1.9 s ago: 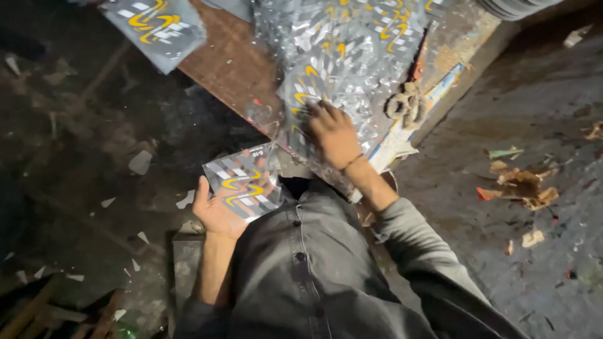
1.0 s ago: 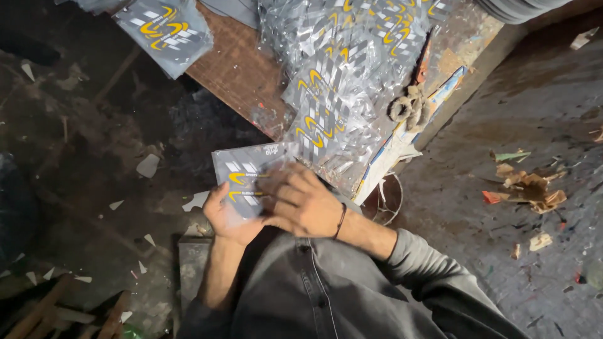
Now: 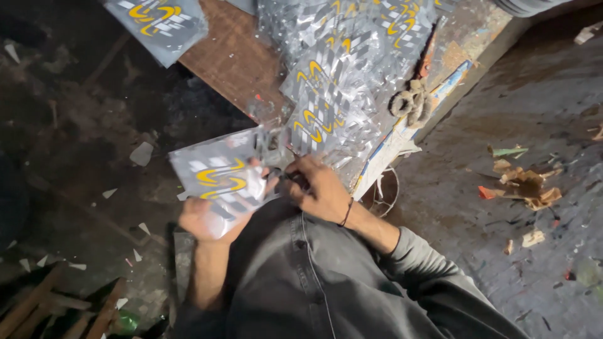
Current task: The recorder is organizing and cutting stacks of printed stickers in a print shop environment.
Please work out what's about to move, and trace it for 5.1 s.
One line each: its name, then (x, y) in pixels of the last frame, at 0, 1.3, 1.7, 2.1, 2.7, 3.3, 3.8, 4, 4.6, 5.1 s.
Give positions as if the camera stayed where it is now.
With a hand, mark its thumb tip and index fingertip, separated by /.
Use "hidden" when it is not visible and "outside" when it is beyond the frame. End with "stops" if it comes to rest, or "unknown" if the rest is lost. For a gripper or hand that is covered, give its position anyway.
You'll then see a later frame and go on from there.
stack of grey and yellow printed stickers: (222, 175) (250, 194) (242, 184) (274, 157) (244, 184) (250, 176) (246, 177) (244, 181) (248, 176) (254, 191)
left hand: (205, 205)/(236, 149) (237, 196)/(261, 155) (230, 185)/(238, 139) (259, 168)/(295, 157) (224, 192)/(244, 140) (233, 175)/(254, 133) (233, 181)/(242, 136) (227, 182)/(241, 135) (228, 179)/(253, 128) (243, 198)/(260, 134)
right hand: (297, 184)/(292, 168) (262, 232)/(238, 166) (336, 147)/(337, 123) (288, 218)/(276, 202) (331, 152)/(324, 136) (373, 174)/(374, 155) (299, 112)/(320, 75) (320, 123)/(315, 111) (292, 184)/(290, 167) (280, 228)/(249, 161)

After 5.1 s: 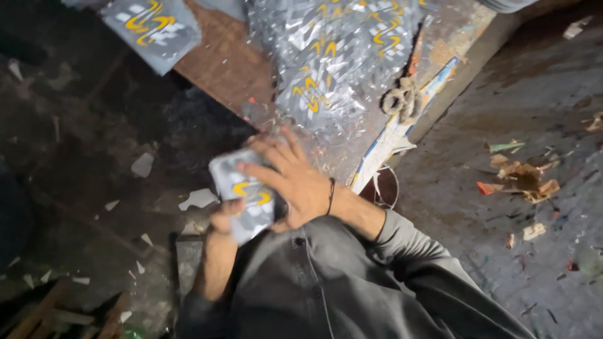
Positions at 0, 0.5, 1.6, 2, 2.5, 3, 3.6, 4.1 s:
stack of grey and yellow printed stickers: (247, 193) (234, 186) (237, 180) (216, 184) (227, 181) (245, 176) (228, 187) (246, 171)
left hand: (235, 200)/(251, 137) (230, 199)/(225, 137) (226, 201)/(235, 135) (206, 207)/(210, 135) (222, 198)/(222, 135) (224, 180)/(246, 136) (205, 188)/(224, 139) (229, 179)/(245, 135)
right hand: (274, 229)/(240, 164) (310, 128)/(308, 111) (269, 194)/(277, 161) (290, 169)/(298, 147) (336, 139)/(323, 123) (288, 200)/(283, 192) (322, 128)/(323, 124) (260, 234)/(254, 214)

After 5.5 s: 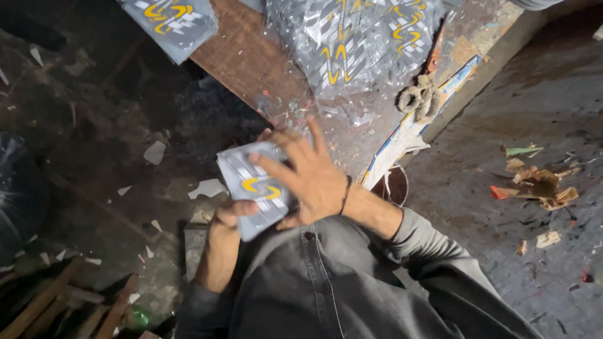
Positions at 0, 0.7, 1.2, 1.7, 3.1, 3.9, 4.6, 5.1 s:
stack of grey and yellow printed stickers: (256, 186) (296, 151) (287, 142) (273, 134) (226, 131) (254, 186) (264, 193) (267, 197)
large scissors with cloth-wrapped handles: (427, 79) (427, 79) (430, 84) (438, 122) (314, 194) (316, 178) (317, 187) (318, 191)
left hand: (250, 207)/(269, 142) (294, 155)/(303, 136) (268, 137)/(266, 131) (239, 151)/(238, 139) (183, 151)/(175, 126) (232, 176)/(231, 166) (224, 194)/(236, 168) (221, 204)/(232, 177)
right hand: (279, 230)/(255, 153) (318, 155)/(317, 143) (414, 105)/(433, 100) (444, 123)/(432, 116) (351, 232)/(312, 220) (304, 199)/(323, 194) (316, 199)/(328, 190) (320, 199)/(329, 190)

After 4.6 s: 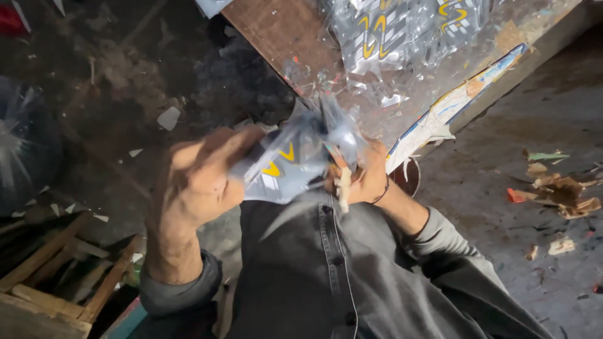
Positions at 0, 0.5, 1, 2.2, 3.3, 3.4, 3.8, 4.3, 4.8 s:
stack of grey and yellow printed stickers: (283, 162) (286, 168) (234, 193) outside (41, 266) (91, 265) (123, 285) (162, 283) (173, 272)
large scissors with cloth-wrapped handles: (339, 165) (340, 169) (310, 181) (10, 197) (213, 213) (219, 225) (279, 230) (302, 213) (300, 206)
left hand: (240, 158)/(257, 130) (234, 168)/(252, 140) (203, 196)/(202, 182) outside (9, 289)/outside (52, 286)/(11, 255) (172, 317)/(118, 258) (175, 298)/(133, 281) (151, 284)/(122, 283)
right hand: (330, 179)/(345, 172) (334, 180)/(345, 172) (326, 168)/(317, 159) (103, 243)/(74, 187) (200, 208)/(174, 155) (213, 226)/(187, 170) (261, 225)/(236, 182) (295, 186)/(282, 181) (305, 151)/(283, 175)

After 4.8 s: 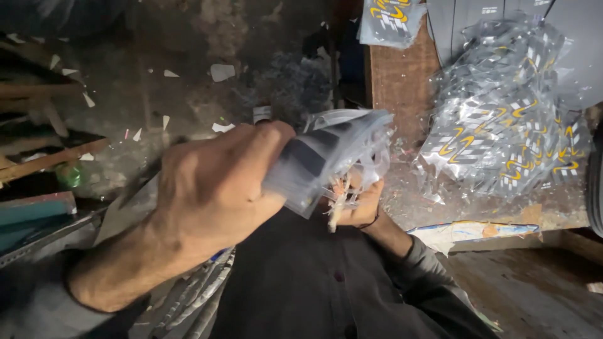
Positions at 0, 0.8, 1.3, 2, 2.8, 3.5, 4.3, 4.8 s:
stack of grey and yellow printed stickers: (320, 160) (342, 158) (343, 156) (447, 102) (599, 67) outside outside outside
large scissors with cloth-wrapped handles: (341, 198) (350, 201) (342, 202) (424, 185) (457, 206) (467, 108) (416, 119) (443, 122)
left hand: (286, 156)/(281, 136) (316, 169)/(306, 135) (317, 162)/(303, 135) (411, 119)/(414, 103) (449, 78)/(459, 58) outside (430, 7)/outside outside
right hand: (369, 163)/(339, 166) (352, 176)/(335, 167) (329, 210)/(329, 192) (346, 201)/(362, 194) (360, 189)/(367, 201) (341, 144)/(344, 106) (309, 140)/(328, 131) (355, 149)/(337, 156)

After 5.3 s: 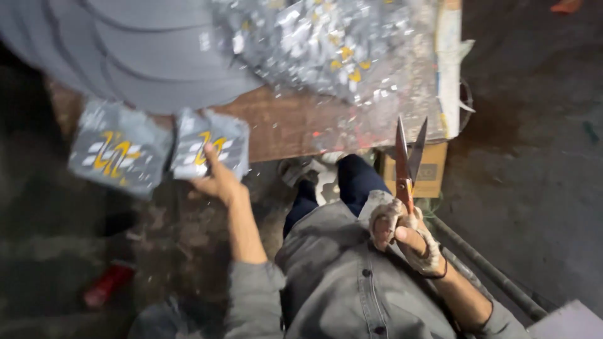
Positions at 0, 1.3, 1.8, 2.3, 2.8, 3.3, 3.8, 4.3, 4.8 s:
stack of grey and yellow printed stickers: (211, 146) (221, 117) stops
large scissors with cloth-wrapped handles: (406, 195) (518, 60) stops
clear sticker sheet with yellow and white print: hidden (373, 99) (357, 201) (347, 218) (346, 206) (353, 215) (348, 202) (356, 204) (356, 205)
left hand: (208, 146)/(195, 147) (313, 203)/(322, 180) (333, 216)/(343, 168) (327, 238)/(328, 188) (323, 217)/(335, 176) (318, 238)/(333, 175) (319, 212)/(327, 168) (328, 212)/(333, 168) (328, 216)/(333, 173)
right hand: (398, 230)/(387, 233) (400, 141)/(390, 119) (405, 46)/outside outside (429, 106)/(393, 106) (389, 63)/(382, 50) (386, 123)/(379, 94) (381, 116)/(372, 92) (397, 107)/(392, 98)

